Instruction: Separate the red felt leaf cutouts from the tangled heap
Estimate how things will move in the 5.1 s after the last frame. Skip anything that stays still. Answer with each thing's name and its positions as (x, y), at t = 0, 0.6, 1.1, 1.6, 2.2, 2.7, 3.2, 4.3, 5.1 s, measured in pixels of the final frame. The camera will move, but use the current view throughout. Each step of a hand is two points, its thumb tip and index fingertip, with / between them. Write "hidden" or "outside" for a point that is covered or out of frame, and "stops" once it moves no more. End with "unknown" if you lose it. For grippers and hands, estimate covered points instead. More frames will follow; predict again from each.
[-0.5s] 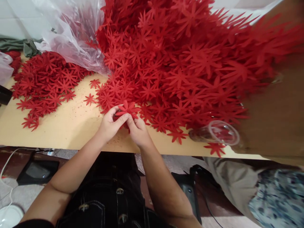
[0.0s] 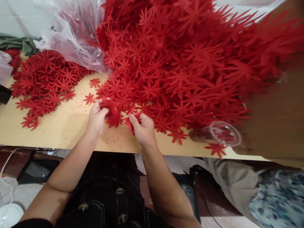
small stack of red felt leaves: (133, 119) (133, 113) (135, 107) (139, 106) (133, 102) (134, 103) (139, 97) (137, 99) (143, 98)
red felt leaf cutout: (106, 106) (112, 110) (111, 110) (110, 110) (109, 111) (108, 112) (106, 113) stops
left hand: (110, 110)/(107, 102) (120, 110)/(115, 107) (118, 111)/(114, 108) (116, 111)/(113, 109) (116, 112)/(112, 109) (115, 113)/(111, 111) (113, 114)/(109, 112) stops
right hand: (128, 113)/(131, 122) (129, 114)/(129, 109) (133, 107)/(133, 103) (135, 104)/(138, 105) (133, 104)/(134, 103) (132, 103)/(136, 103) (146, 90)/(138, 101) (133, 98)/(136, 99) (139, 96)/(140, 101)

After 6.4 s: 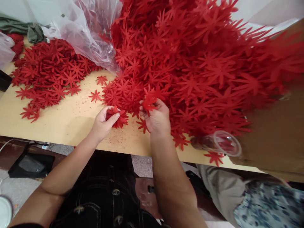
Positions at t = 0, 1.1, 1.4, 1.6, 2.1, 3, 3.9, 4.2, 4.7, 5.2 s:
small stack of red felt leaves: (150, 101) (149, 99) (146, 103) (137, 106) (151, 99) (148, 104) (137, 111) (133, 113) (147, 110) (146, 104)
red felt leaf cutout: (114, 113) (115, 113) (116, 113) (124, 109) (124, 103) hidden hidden hidden hidden hidden
left hand: (120, 114)/(116, 112) (122, 114)/(118, 112) (123, 114)/(122, 108) (132, 110)/(130, 100) (125, 104)/(123, 94) (125, 109)/(128, 101) (119, 108)/(123, 101) (122, 110)/(123, 102) (122, 111)/(125, 104) (121, 110)/(126, 104)
right hand: (142, 102)/(148, 100) (148, 97)/(152, 99) (145, 97)/(148, 96) (138, 99)/(142, 96) (146, 97)/(149, 91) (148, 99)/(148, 108) (126, 118)/(136, 103) (130, 115)/(129, 112) (142, 106)/(146, 101) (149, 104)/(142, 107)

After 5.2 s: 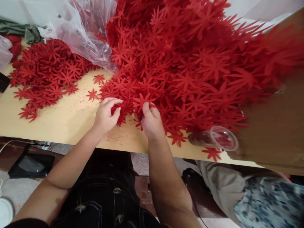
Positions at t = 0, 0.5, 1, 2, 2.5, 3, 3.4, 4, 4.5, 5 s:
small stack of red felt leaves: (143, 102) (137, 106) (135, 106) (137, 106) (140, 105) (133, 108) (132, 104) (132, 102) (132, 101) (132, 104)
left hand: (118, 108)/(123, 102) (130, 106)/(131, 103) (131, 107)/(128, 112) (134, 108)/(134, 107) (134, 108)/(131, 108) (130, 105)/(129, 108) (130, 103)/(129, 102) (130, 103)/(128, 104) (128, 104)/(125, 106) (130, 105)/(130, 103)
right hand: (145, 101)/(138, 105) (128, 111)/(126, 113) (133, 108)/(133, 107) (138, 104)/(137, 118) (139, 103)/(140, 115) (131, 108)/(130, 114) (132, 104)/(130, 110) (128, 106)/(128, 104) (130, 104)/(130, 105) (130, 102)/(131, 111)

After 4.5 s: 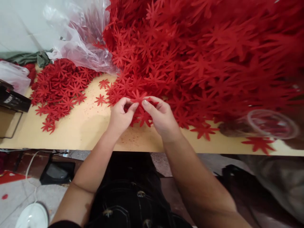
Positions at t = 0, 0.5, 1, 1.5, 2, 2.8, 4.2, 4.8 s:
small stack of red felt leaves: (141, 100) (141, 104) (147, 106) (140, 106) (141, 94) (144, 98) (150, 97) (156, 92)
left hand: (137, 104)/(135, 106) (139, 105)/(138, 103) (119, 97)/(119, 93) (132, 104)/(131, 99) (125, 95)/(125, 92) (140, 96)/(139, 93) (124, 91)/(125, 83) (122, 135)/(121, 117)
right hand: (139, 104)/(139, 105) (138, 102)/(141, 110) (138, 104)/(140, 107) (135, 103)/(136, 107) (144, 88)/(142, 101) (145, 95)/(140, 101) (146, 91)/(143, 94) (150, 90)/(152, 89)

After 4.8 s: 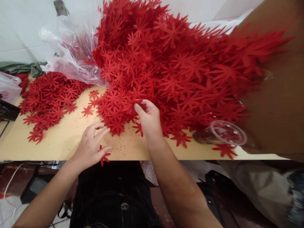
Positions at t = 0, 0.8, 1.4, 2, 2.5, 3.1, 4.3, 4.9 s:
small stack of red felt leaves: (138, 104) (128, 112) (118, 116) (120, 117) (125, 107) (123, 109) (116, 105) (128, 108)
red felt leaf cutout: (103, 156) (102, 114) hidden hidden hidden hidden hidden hidden
left hand: (109, 144)/(109, 127) (102, 112)/(105, 107) (112, 111)/(114, 108) (114, 113)/(116, 113) (93, 103)/(90, 94) (120, 110)/(120, 108) (109, 104)/(111, 101) (112, 103)/(113, 103)
right hand: (133, 103)/(135, 102) (126, 108)/(126, 109) (115, 117)/(116, 115) (121, 110)/(119, 117) (125, 110)/(125, 107) (122, 106)/(122, 112) (116, 108)/(117, 103) (125, 101)/(124, 109)

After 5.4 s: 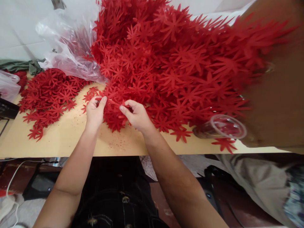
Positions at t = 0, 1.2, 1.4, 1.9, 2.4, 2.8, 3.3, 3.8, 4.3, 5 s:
small stack of red felt leaves: (123, 108) (118, 102) (131, 105) (121, 106) (121, 102) (124, 110) (120, 104) (124, 105) (128, 109) (125, 110)
red felt leaf cutout: hidden (114, 98) (96, 96) hidden hidden hidden hidden hidden hidden hidden
red felt leaf cutout: hidden hidden hidden hidden (118, 101) (100, 99) hidden hidden hidden hidden
left hand: (108, 96)/(107, 101) (114, 101)/(112, 104) (100, 97)/(100, 101) (119, 109)/(115, 104) (120, 107)/(118, 105) (102, 98)/(101, 100) (117, 107)/(115, 106) (123, 107)/(122, 106) (113, 104)/(111, 103) (122, 109)/(119, 111)
right hand: (118, 106)/(121, 109) (117, 105)/(118, 109) (124, 100)/(130, 109) (119, 103)/(123, 108) (120, 103)/(121, 108) (117, 108)/(124, 113) (118, 104)/(119, 107) (121, 103)/(126, 113) (125, 106)/(130, 114) (121, 108)/(123, 107)

